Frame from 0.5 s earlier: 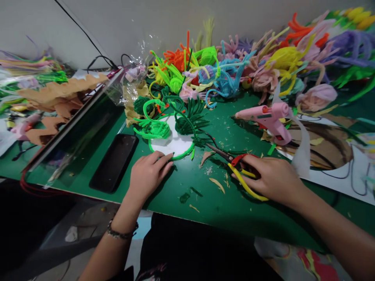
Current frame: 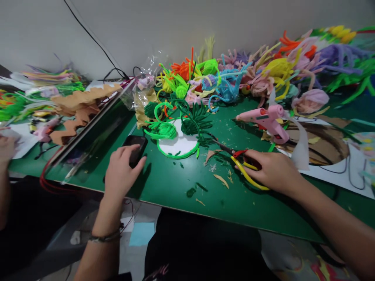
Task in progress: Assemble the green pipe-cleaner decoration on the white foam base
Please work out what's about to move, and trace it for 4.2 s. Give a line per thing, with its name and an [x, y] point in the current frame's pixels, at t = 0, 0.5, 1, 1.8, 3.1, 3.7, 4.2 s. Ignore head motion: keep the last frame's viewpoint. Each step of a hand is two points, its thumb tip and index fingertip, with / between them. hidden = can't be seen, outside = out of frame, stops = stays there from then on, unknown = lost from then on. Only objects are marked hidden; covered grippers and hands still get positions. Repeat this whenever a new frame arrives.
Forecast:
scissors with yellow and red handles: [239, 160] [242, 156] [243, 152] [241, 153] [246, 157] stops
left hand: [146, 157]/[142, 146] [141, 151]/[130, 137] [126, 152]/[118, 139] [116, 168]/[113, 150] [95, 163]/[96, 154] [109, 180]/[118, 165] [105, 177]/[104, 158]
right hand: [238, 163]/[243, 161] [243, 160]/[246, 158] [246, 156]/[248, 156] [243, 159]/[244, 156] stops

